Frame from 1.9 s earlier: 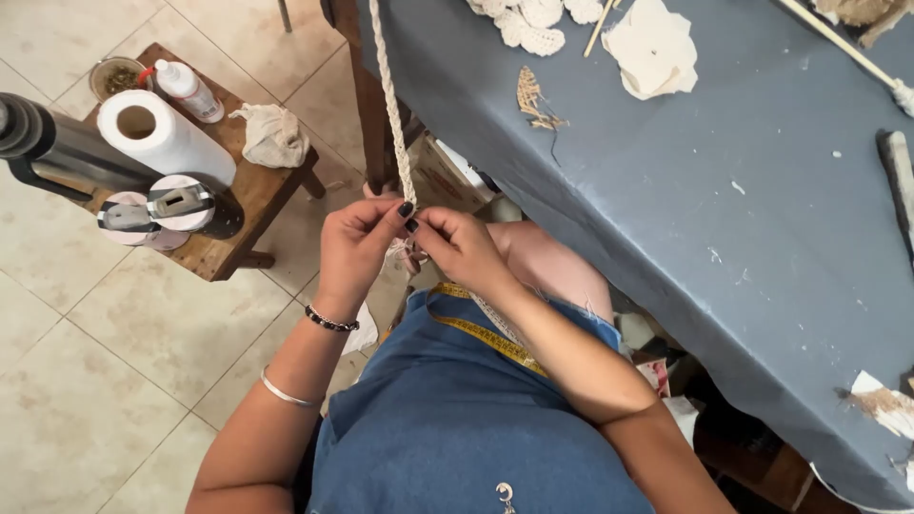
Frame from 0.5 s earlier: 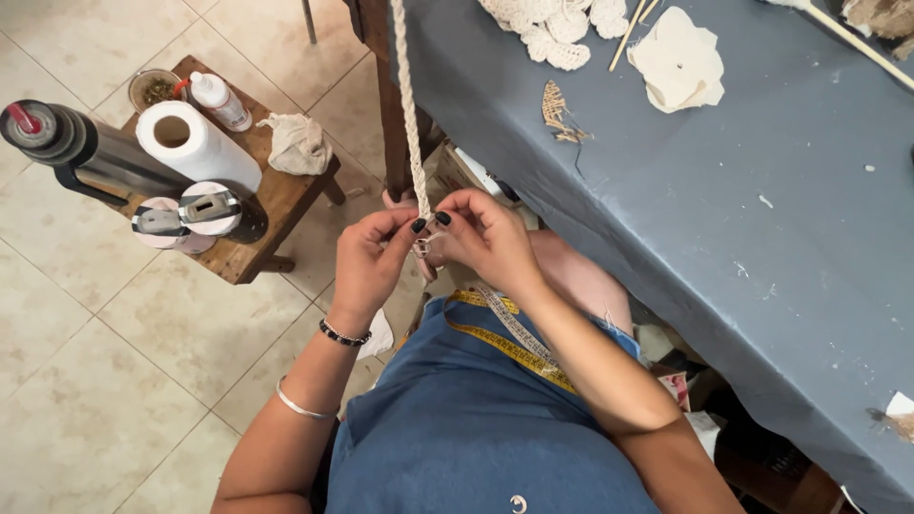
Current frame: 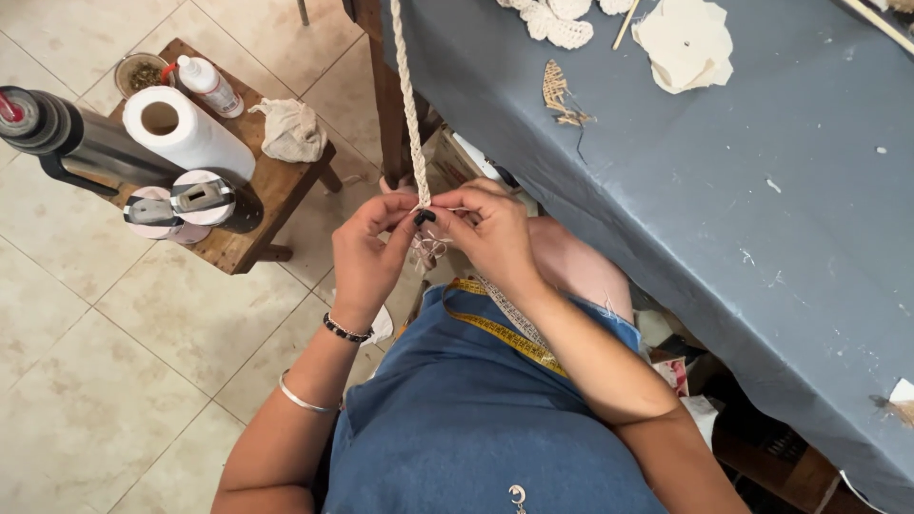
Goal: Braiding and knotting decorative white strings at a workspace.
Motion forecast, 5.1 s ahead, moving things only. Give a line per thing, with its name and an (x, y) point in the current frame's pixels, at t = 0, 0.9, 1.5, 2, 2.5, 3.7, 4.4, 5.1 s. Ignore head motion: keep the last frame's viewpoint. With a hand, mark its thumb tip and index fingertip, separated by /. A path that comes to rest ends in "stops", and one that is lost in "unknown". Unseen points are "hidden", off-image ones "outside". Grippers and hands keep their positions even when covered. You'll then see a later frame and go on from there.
braided white cord: (413, 126) (403, 126) (407, 126) (419, 136) (421, 137) (365, 148) (408, 141) (413, 157)
left hand: (418, 216)/(417, 199) (435, 233)/(422, 235) (417, 211)/(416, 209) (440, 230)/(437, 218) (432, 229)/(431, 231) (378, 208)/(379, 205) (413, 225)/(410, 210) (435, 257)/(431, 270)
right hand: (430, 213)/(433, 197) (427, 224)/(427, 210) (452, 234)/(444, 243) (426, 265)/(423, 273) (401, 184)/(415, 193) (579, 264)/(574, 242) (430, 222)/(427, 205) (429, 232)/(429, 223)

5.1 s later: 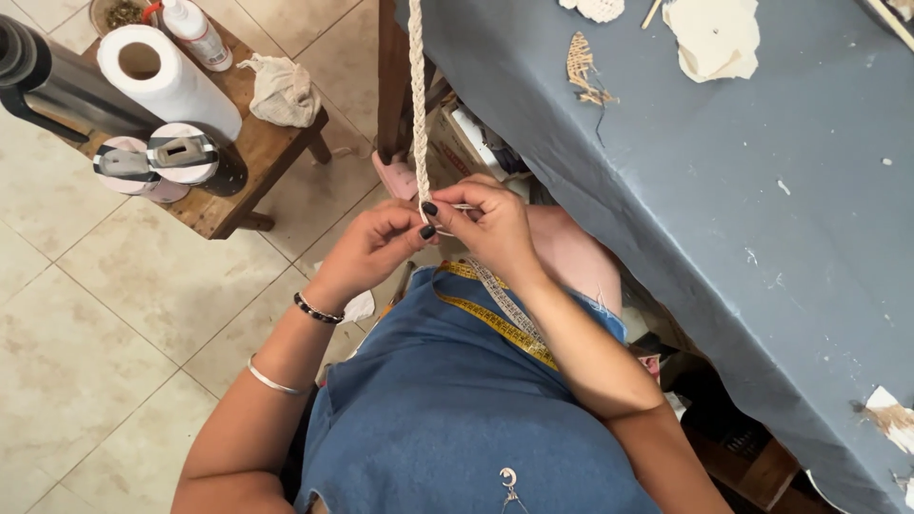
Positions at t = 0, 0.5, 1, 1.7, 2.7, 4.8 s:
braided white cord: (420, 126) (421, 121) (420, 123) (428, 126) (412, 74) (406, 3)
left hand: (435, 233)/(430, 247) (448, 238)/(432, 229) (428, 203)/(427, 204) (442, 213)/(440, 202) (407, 217)/(413, 208) (402, 164)/(406, 155)
right hand: (430, 207)/(431, 197) (436, 212)/(437, 197) (452, 213)/(450, 205) (428, 226)/(446, 176) outside outside

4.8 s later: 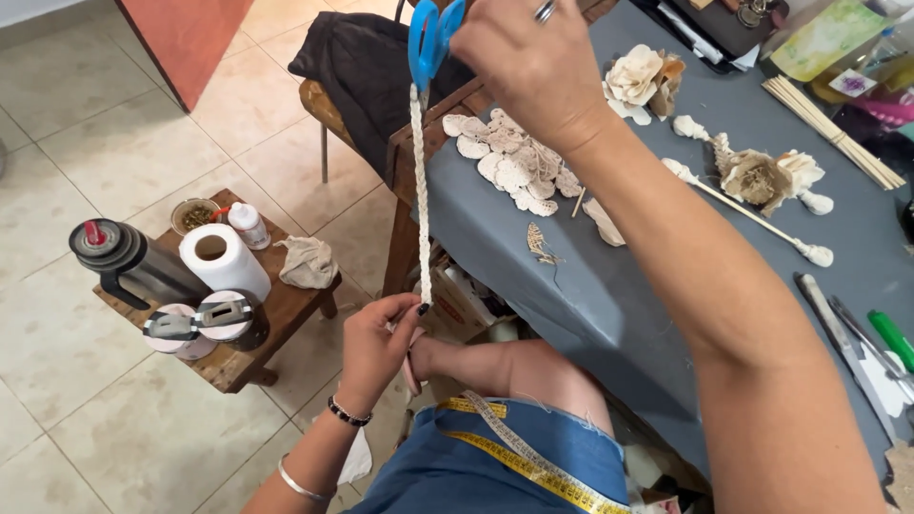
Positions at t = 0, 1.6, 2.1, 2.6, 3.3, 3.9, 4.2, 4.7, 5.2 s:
braided white cord: (423, 207) (433, 223) (425, 214) (437, 224) (427, 221) (426, 223) (427, 222) (419, 222) (429, 272)
left hand: (419, 309)/(422, 302) (432, 322)/(438, 315) (436, 315)/(441, 306) (439, 334)/(446, 327) (433, 323)/(436, 312) (433, 323)/(436, 313) (431, 323)/(435, 310) (423, 319)/(426, 308) (434, 346)/(434, 338)
right hand: (475, 20)/(469, 48) (451, 119)/(452, 129) unknown

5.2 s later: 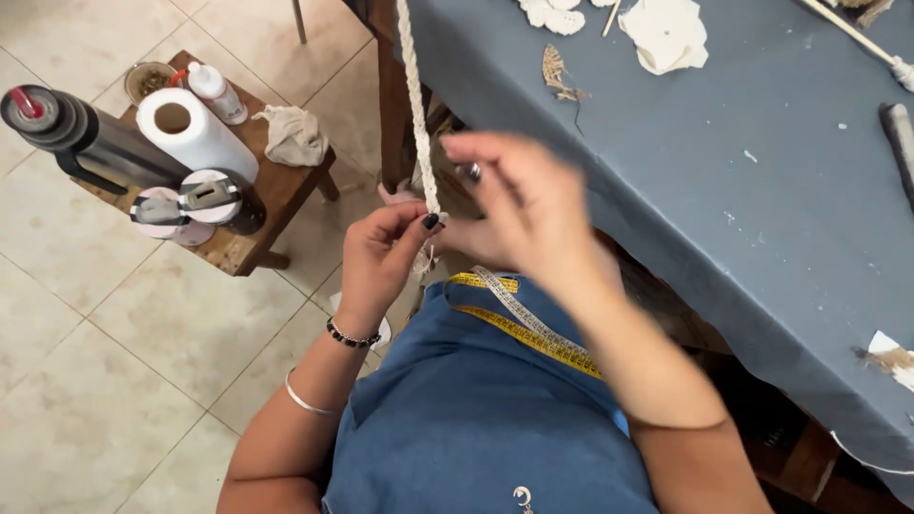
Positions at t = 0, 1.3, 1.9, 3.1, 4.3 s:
braided white cord: (420, 128) (440, 155) (437, 160) (440, 157) (429, 149)
left hand: (432, 217)/(432, 208) (445, 226)/(443, 220) (461, 241)/(450, 247) (457, 220)/(456, 212) (432, 220)/(428, 201)
right hand: (477, 163)/(453, 134) (447, 221)/(449, 210) (455, 224)/(452, 213) (448, 242)/(446, 265) (447, 200)/(435, 196)

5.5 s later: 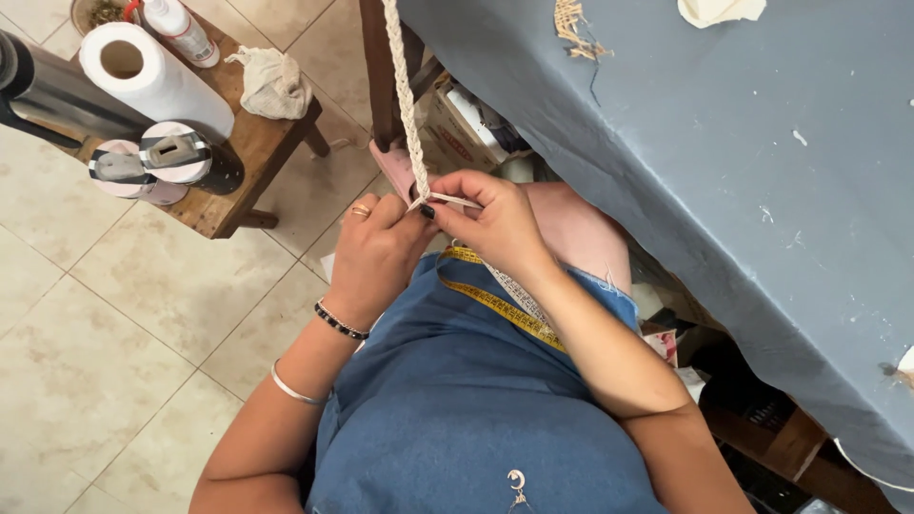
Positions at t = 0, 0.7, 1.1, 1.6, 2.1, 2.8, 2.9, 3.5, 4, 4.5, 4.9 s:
braided white cord: (407, 111) (412, 108) (417, 114) (405, 113) (402, 114) (403, 126) (405, 125) (409, 127) (411, 122) stops
left hand: (437, 225)/(423, 224) (430, 191)/(433, 195) (434, 199)/(439, 198) (416, 200)/(418, 199) (414, 201)/(413, 198) (411, 204)/(412, 197) (405, 206)/(406, 202) (431, 224)/(419, 234) (426, 201)/(428, 204) (436, 204)/(432, 199) (432, 209)/(431, 195)
right hand: (430, 208)/(430, 189) (458, 201)/(450, 198) (432, 214)/(432, 225) (488, 198)/(472, 189) (449, 177)/(449, 134) (421, 199)/(420, 185) (423, 199)/(422, 184) (425, 212)/(427, 197) (439, 206)/(436, 196) (427, 223)/(426, 242) (445, 193)/(434, 171)

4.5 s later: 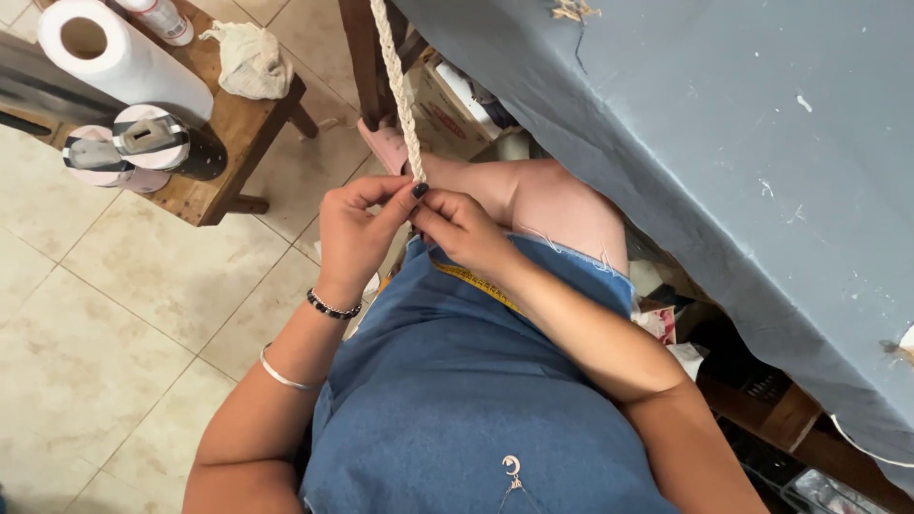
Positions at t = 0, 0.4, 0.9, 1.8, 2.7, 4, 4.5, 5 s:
left hand: (419, 186)/(414, 181) (415, 191)/(413, 177) (408, 197)/(403, 186) (428, 220)/(412, 210) (414, 194)/(412, 182) (408, 217)/(410, 218) (425, 219)/(410, 218) (407, 192)/(408, 195)
right hand: (411, 206)/(410, 226) (425, 174)/(414, 150) (414, 193)/(410, 179) (418, 194)/(416, 173) (421, 211)/(424, 202) (413, 201)/(413, 188) (412, 203)/(414, 190) (432, 197)/(425, 191)

